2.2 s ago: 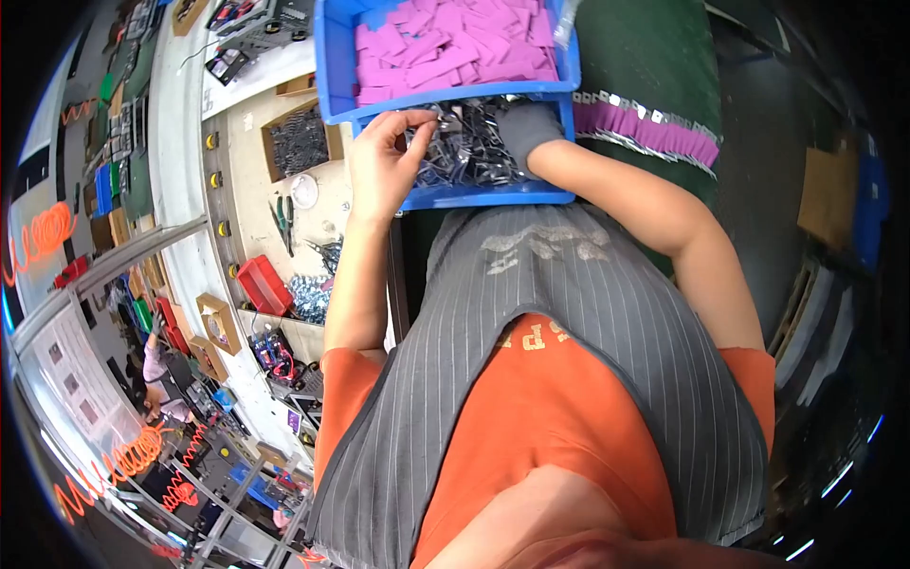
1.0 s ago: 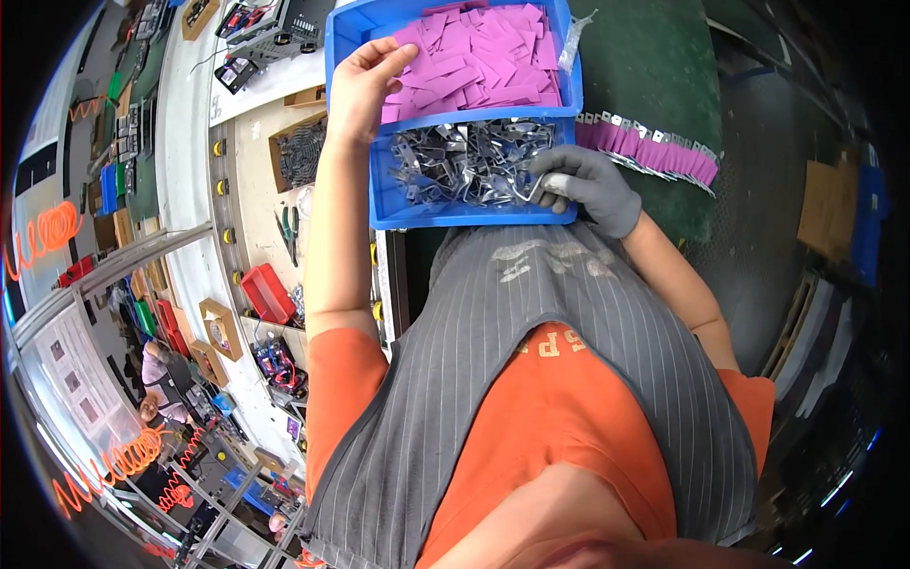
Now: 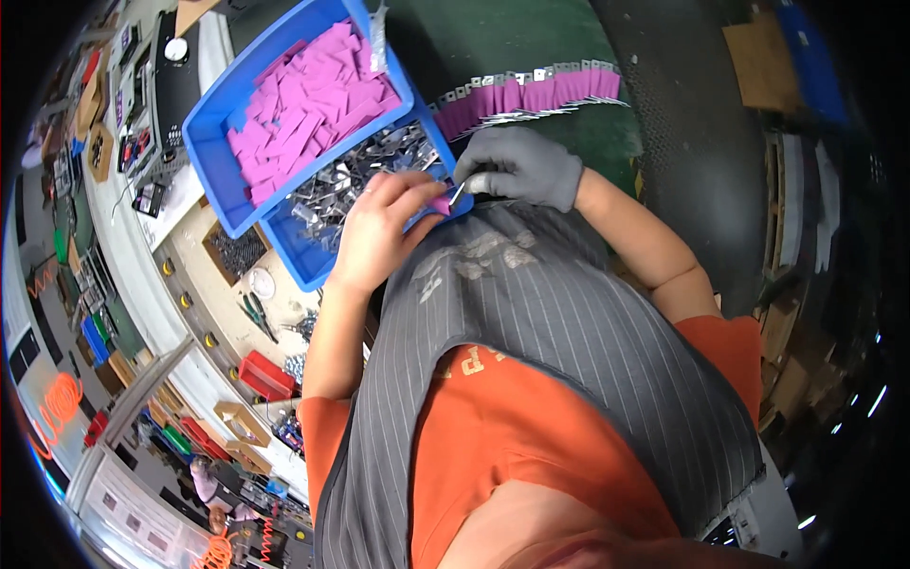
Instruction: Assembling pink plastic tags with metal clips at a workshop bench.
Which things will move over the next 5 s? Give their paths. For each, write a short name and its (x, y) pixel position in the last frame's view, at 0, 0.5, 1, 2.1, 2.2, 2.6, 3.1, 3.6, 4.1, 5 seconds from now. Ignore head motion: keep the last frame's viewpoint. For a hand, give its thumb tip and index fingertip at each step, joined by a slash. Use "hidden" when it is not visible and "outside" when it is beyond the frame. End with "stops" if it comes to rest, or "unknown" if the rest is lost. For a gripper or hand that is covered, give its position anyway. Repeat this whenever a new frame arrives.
bent metal clip: hidden hidden hidden (459, 140) (469, 132) (489, 145) (483, 153) (522, 174) (514, 183) hidden
pink plastic sleeve: hidden hidden hidden (324, 148) (351, 164) (412, 179) (434, 176) (459, 175) (476, 199) hidden
left hand: (439, 215)/(444, 184) (412, 202)/(406, 171) (349, 196)/(348, 186) (330, 157)/(325, 143) (357, 181)/(351, 163) (417, 205)/(416, 179) (438, 200)/(430, 175) (457, 193)/(457, 164) (472, 211)/(476, 192) (462, 137)/(458, 127)
right hand: (477, 184)/(469, 171) (555, 110)/(551, 98) (413, 182)/(402, 173) (472, 128)/(456, 119) (478, 110)/(460, 99) (533, 96)/(496, 86) (563, 131)/(551, 135) (598, 171)/(591, 183) (523, 182)/(507, 172) (555, 111)/(551, 102)

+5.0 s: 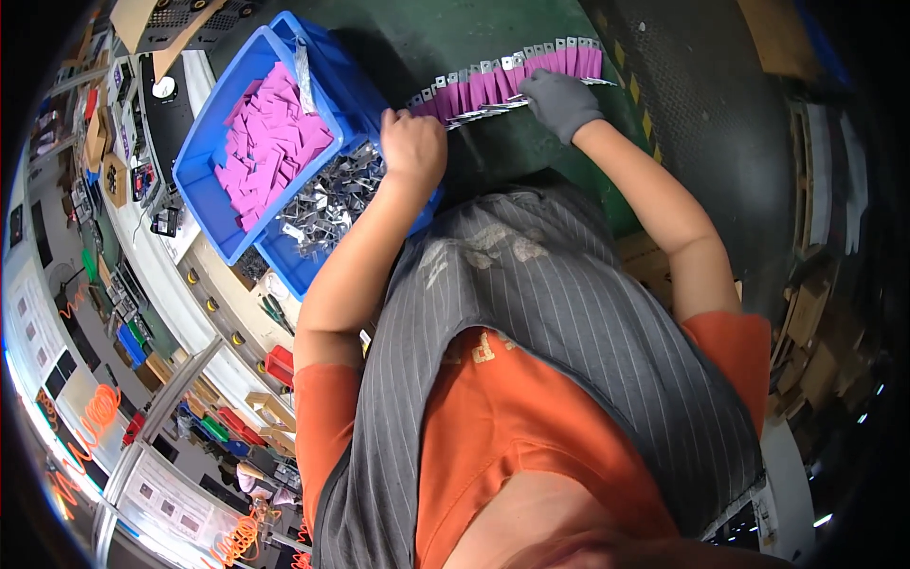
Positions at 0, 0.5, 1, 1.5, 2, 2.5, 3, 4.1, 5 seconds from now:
row of pink-sleeved metal clips: (500, 85) (500, 84) (498, 86) (493, 77) (488, 54) (490, 51) outside outside outside
left hand: (434, 139)/(430, 128) (429, 131)/(421, 125) (442, 129)/(430, 122) (447, 121)/(434, 112) (451, 113)/(437, 94) (439, 100)/(438, 77) (414, 27)/(413, 9) (528, 139)/(540, 128) (281, 161)/(273, 153)
right hand: (534, 97)/(530, 88) (561, 112)/(568, 54) (541, 101)/(545, 59) (537, 95)/(537, 53) unknown

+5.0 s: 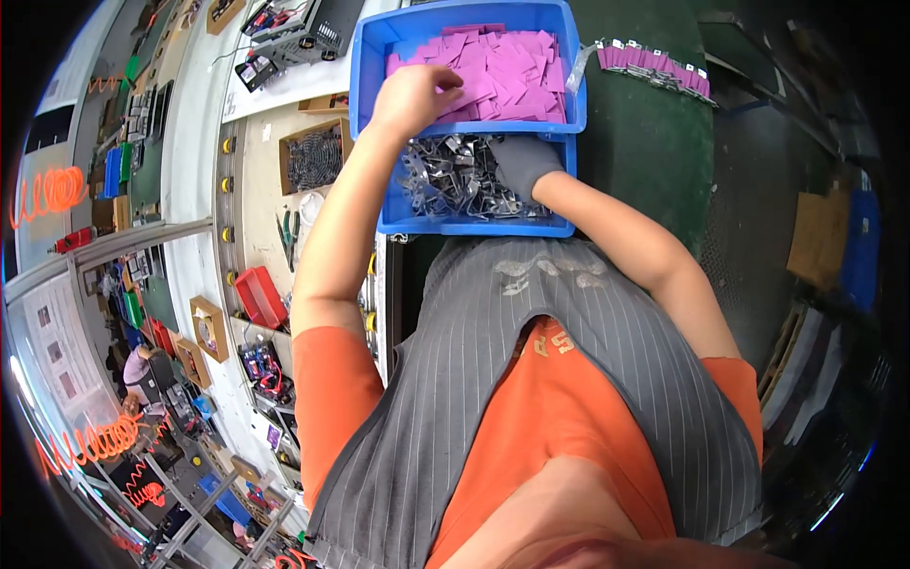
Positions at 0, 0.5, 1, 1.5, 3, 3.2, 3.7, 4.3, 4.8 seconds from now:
bent metal clip: hidden (595, 159) (607, 174) (626, 198) hidden hidden hidden hidden hidden
pink plastic sleeve: hidden hidden (521, 146) (559, 175) hidden hidden hidden hidden hidden
pink plastic sleeve: hidden hidden hidden hidden hidden hidden hidden (429, 80) (454, 138)
left hand: (466, 95)/(459, 84) (453, 83)/(448, 73) (522, 159)/(519, 149) (558, 189)/(561, 169) (445, 165)/(448, 154) (436, 115)/(438, 106) (472, 104)/(458, 86) (430, 80)/(432, 82) (466, 150)/(458, 139)
right hand: (510, 160)/(505, 150) (632, 162)/(618, 152) (583, 194)/(584, 170) (669, 213)/(661, 180) (596, 160)/(603, 155) (527, 197)/(528, 191) (539, 212)/(528, 205) (534, 212)/(536, 212) (542, 193)/(540, 188)

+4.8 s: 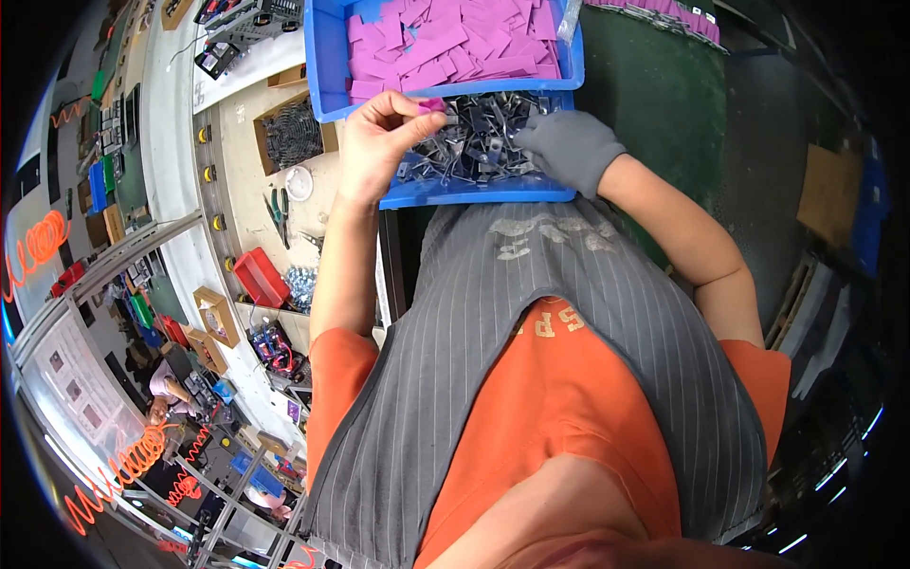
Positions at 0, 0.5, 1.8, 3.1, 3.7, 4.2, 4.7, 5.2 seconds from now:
bent metal clip: hidden (541, 155) (576, 8) hidden hidden hidden hidden hidden
pink plastic sleeve: (429, 105) (476, 138) outside hidden hidden hidden hidden hidden
bent metal clip: hidden hidden hidden hidden hidden (525, 159) (537, 164) (642, 71)
pink plastic sleeve: hidden hidden hidden (431, 137) (417, 146) (459, 145) (522, 181) (633, 53)
left hand: (444, 117)/(435, 106) (486, 152)/(483, 121) (395, 43)/(374, 40) (442, 153)/(437, 136) (430, 160)/(423, 142) (466, 159)/(457, 132) (522, 185)/(524, 171) (373, 48)/(376, 41)
right hand: (536, 152)/(535, 146) (607, 165)/(587, 162) (591, 15)/(594, 9) (499, 123)/(500, 107) (515, 136)/(515, 130) (591, 150)/(565, 156) (556, 151)/(534, 135) (659, 83)/(656, 78)

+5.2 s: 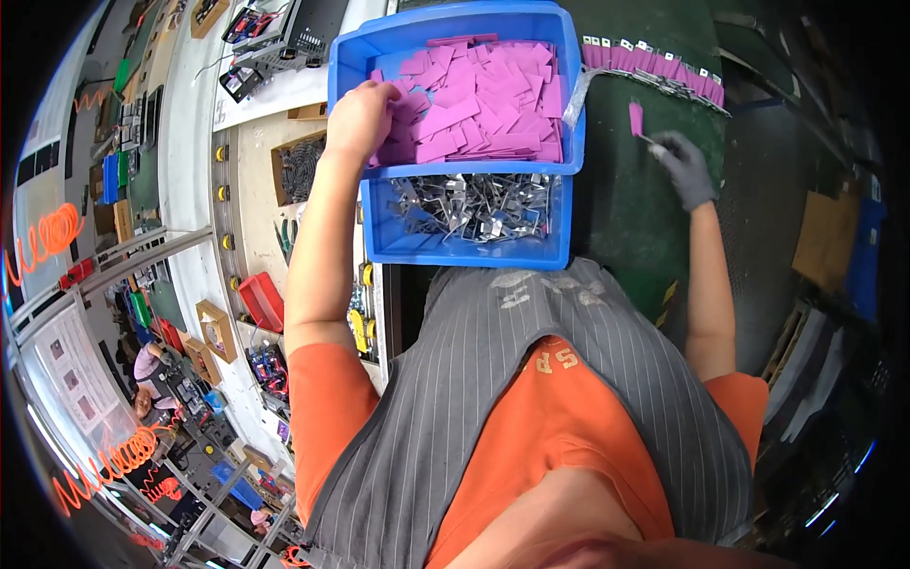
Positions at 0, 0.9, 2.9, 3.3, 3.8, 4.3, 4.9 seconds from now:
bent metal clip: hidden hidden (469, 231) (499, 250) (640, 206) hidden hidden
pink plastic sleeve: hidden hidden (425, 218) (459, 234) (616, 193) hidden hidden
left hand: (390, 103)/(392, 96) (393, 106)/(396, 101) (434, 231)/(425, 208) (466, 244)/(467, 223) (401, 479)/(422, 477) outside outside
right hand: (658, 149)/(655, 143) (578, 65)/(585, 45) (518, 223)/(502, 222) (537, 228)/(520, 225) (648, 214)/(639, 212) (586, 77)/(585, 64) (656, 108)/(651, 87)

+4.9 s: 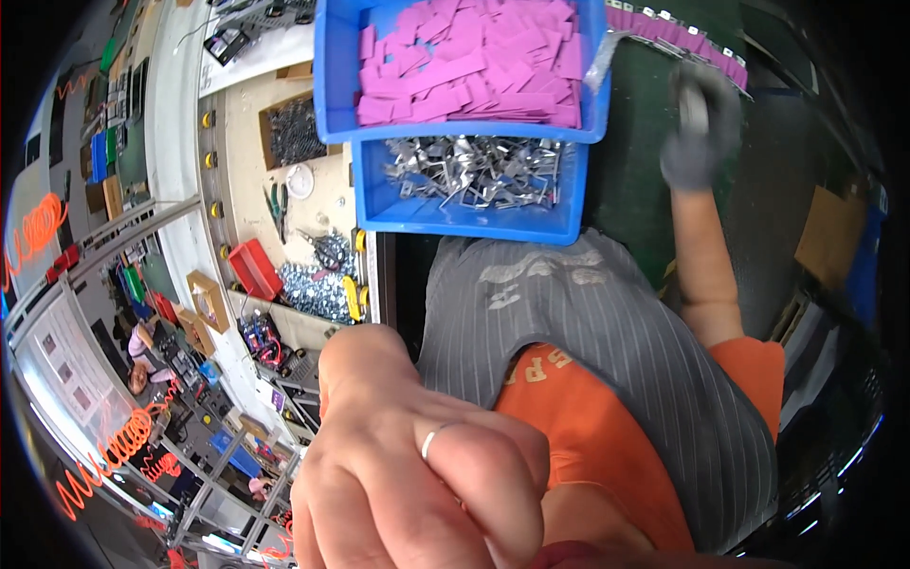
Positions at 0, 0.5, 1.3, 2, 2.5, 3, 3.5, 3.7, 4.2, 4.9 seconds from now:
bent metal clip: hidden hidden (548, 186) (552, 178) (583, 193) (579, 197) (587, 202) (578, 210) (645, 130) hidden
pink plastic sleeve: hidden hidden hidden (474, 135) (504, 138) (533, 176) (572, 151) (561, 165) (649, 93) hidden
left hand: outside (341, 425)/(341, 429) (425, 22)/(415, 15) (466, 142)/(458, 134) (502, 144)/(487, 135) (529, 184)/(545, 163) (515, 136)/(536, 116) (551, 168)/(585, 155) (525, 131)/(539, 116) (478, 133)/(480, 113)
right hand: (693, 90)/(688, 67) (462, 132)/(463, 111) (554, 215)/(539, 150) (625, 211)/(617, 167) (650, 224)/(642, 189) (621, 199)/(599, 156) (623, 216)/(611, 190) (614, 227)/(609, 195) (669, 149)/(671, 131) (598, 31)/(593, 22)

